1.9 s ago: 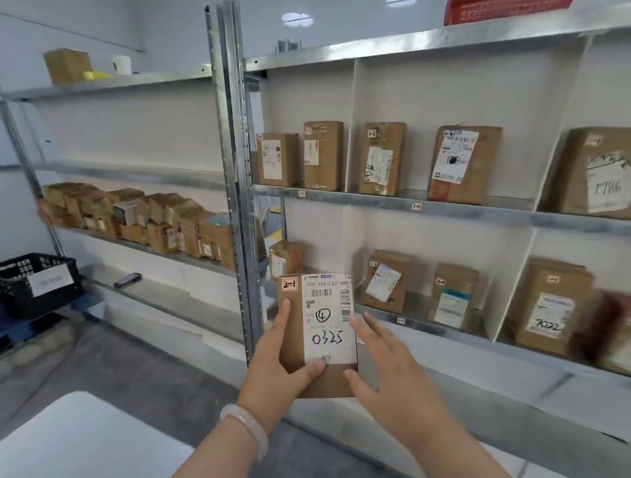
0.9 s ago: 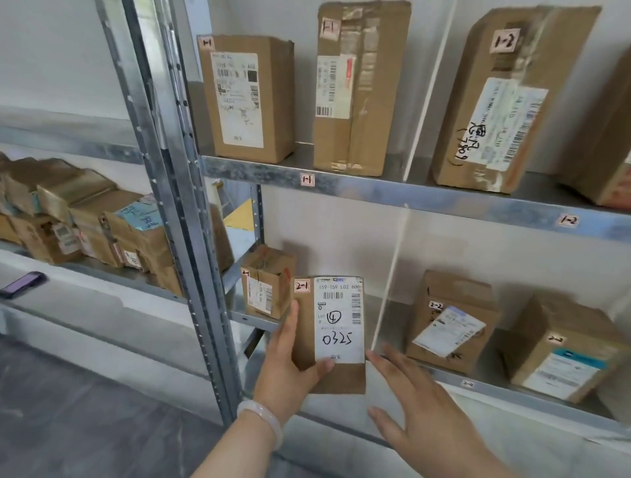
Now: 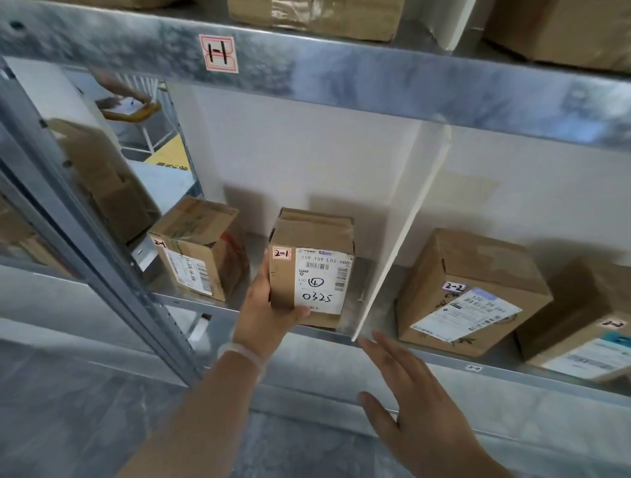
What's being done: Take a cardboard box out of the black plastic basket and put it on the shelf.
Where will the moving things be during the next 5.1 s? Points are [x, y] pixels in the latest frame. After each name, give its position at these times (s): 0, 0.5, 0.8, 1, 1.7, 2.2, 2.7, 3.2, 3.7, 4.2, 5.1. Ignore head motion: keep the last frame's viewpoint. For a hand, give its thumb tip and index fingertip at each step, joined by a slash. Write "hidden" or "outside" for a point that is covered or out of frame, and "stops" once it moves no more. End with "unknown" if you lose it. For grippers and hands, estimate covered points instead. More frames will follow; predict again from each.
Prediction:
left hand: [306, 313]/[278, 261] [277, 347]/[240, 299] outside unknown
right hand: [354, 397]/[364, 346] [340, 432]/[341, 364] outside unknown

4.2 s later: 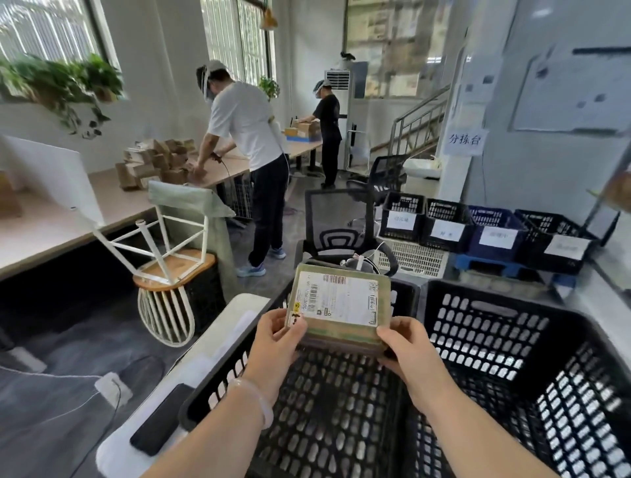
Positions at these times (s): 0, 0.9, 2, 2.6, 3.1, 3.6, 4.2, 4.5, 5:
cardboard box with green tape: [340, 307] [440, 317] hidden hidden hidden hidden hidden hidden hidden
left hand: [305, 318]/[295, 312] [436, 330]/[399, 287] unknown
right hand: [377, 327]/[382, 322] [464, 350]/[468, 326] unknown

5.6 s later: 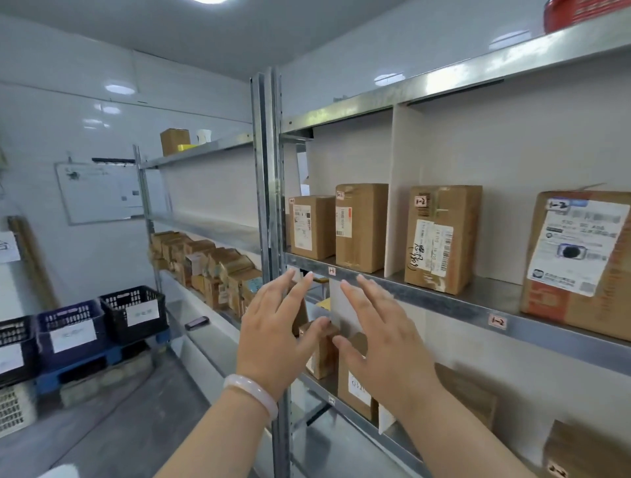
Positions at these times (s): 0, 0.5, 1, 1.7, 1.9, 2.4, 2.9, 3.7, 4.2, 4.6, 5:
narrow cardboard box marked 1-2: [443, 238] [443, 238] [443, 238] [443, 238] [443, 238] [443, 238] [443, 238] [458, 240] [449, 241] stops
cardboard box with red print: [580, 264] [580, 264] [580, 264] [580, 264] [580, 264] [580, 264] [580, 264] [580, 264] [580, 264] [596, 263] [596, 261]
left hand: [323, 318]/[308, 274] [302, 261]/[292, 233] [299, 243]/[290, 219] [314, 244]/[309, 216] [309, 234]/[303, 212] [349, 247]/[340, 214] [348, 244]/[341, 214] [426, 268]/[431, 231] [446, 255]/[441, 222] [556, 290]/[553, 230] [552, 288]/[558, 234]
right hand: [335, 334]/[344, 282] [300, 272]/[304, 237] [301, 254]/[299, 222] [310, 243]/[311, 215] [305, 240]/[301, 218] [345, 249]/[350, 220] [338, 250]/[338, 219] [441, 274]/[437, 233] [467, 266]/[468, 232] [566, 300]/[602, 243] [568, 302]/[606, 243]

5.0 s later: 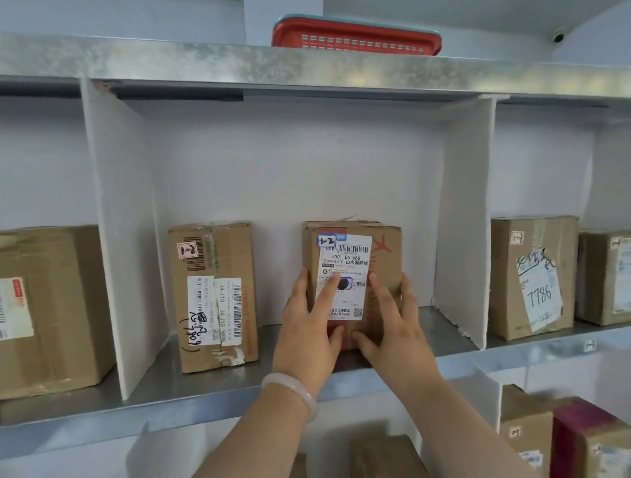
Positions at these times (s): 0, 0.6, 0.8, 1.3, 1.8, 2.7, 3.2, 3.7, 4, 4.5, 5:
cardboard box with green tape: [609, 276] [609, 276] [609, 276] [609, 276] [609, 276] [586, 271] [583, 270] [575, 272] stops
cardboard box with red print: [352, 284] [339, 285] [339, 285] [339, 285] [339, 285] [339, 285] hidden hidden hidden hidden hidden
left hand: [339, 325]/[337, 270] [415, 346]/[399, 284] [499, 347]/[491, 287] [566, 315]/[564, 264] [510, 314]/[506, 266] [592, 308]/[598, 267] [617, 307]/[607, 267] outside outside outside outside
right hand: [354, 335]/[376, 272] [433, 347]/[458, 289] [508, 323]/[540, 272] [583, 306]/[601, 261] [542, 313]/[547, 269] [609, 309]/[620, 266] outside outside outside outside outside

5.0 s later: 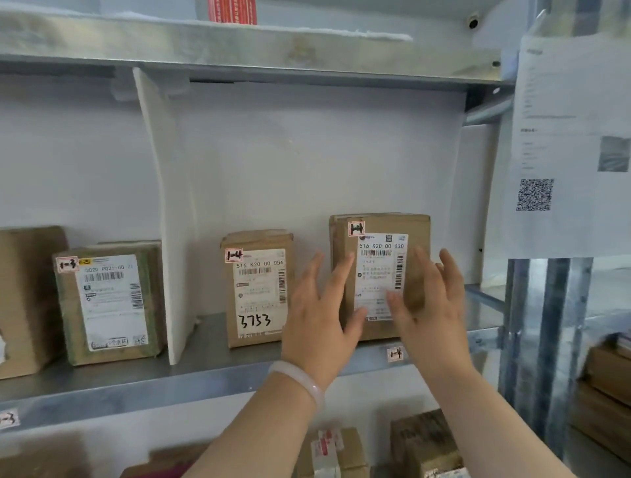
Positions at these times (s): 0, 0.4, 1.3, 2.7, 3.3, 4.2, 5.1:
left hand: [365, 306]/[348, 250] [367, 305]/[365, 249] outside/[336, 435] [422, 468]/[418, 419] [418, 460]/[412, 411] outside outside
right hand: [391, 292]/[418, 249] [386, 297]/[409, 250] outside/[356, 431] [444, 471]/[441, 422] [436, 463]/[437, 413] outside outside/[188, 473]

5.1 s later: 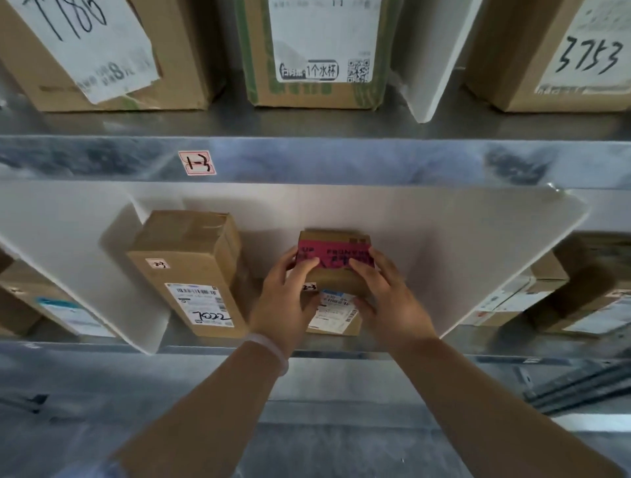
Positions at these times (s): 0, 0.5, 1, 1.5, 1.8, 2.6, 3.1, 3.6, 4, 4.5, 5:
cardboard box with pink tape: [333, 281] [334, 279] [350, 281] [350, 281] [350, 281] [350, 281] [350, 281] [350, 281] [350, 281] hidden hidden
cardboard box marked 7022: [192, 274] [192, 274] [192, 274] [212, 265] [211, 263] [202, 281] stops
cardboard box with teal-striped label: [57, 301] [57, 301] [57, 301] [57, 301] [57, 301] [57, 301] [57, 301] [76, 272] stops
left hand: [316, 297]/[316, 260] [305, 313]/[292, 271] [183, 300]/[126, 248] [191, 274]/[151, 225] [192, 274]/[155, 228] [102, 369]/[70, 318] [31, 312]/outside [62, 288]/[45, 248] [3, 312]/outside outside outside
right hand: [353, 298]/[352, 259] [342, 304]/[347, 251] [219, 301]/[214, 241] [222, 278]/[221, 224] [223, 278]/[224, 229] [120, 377]/[106, 325] [33, 345]/[54, 279] [76, 313]/[91, 256] [6, 315]/outside outside outside/[1, 261]

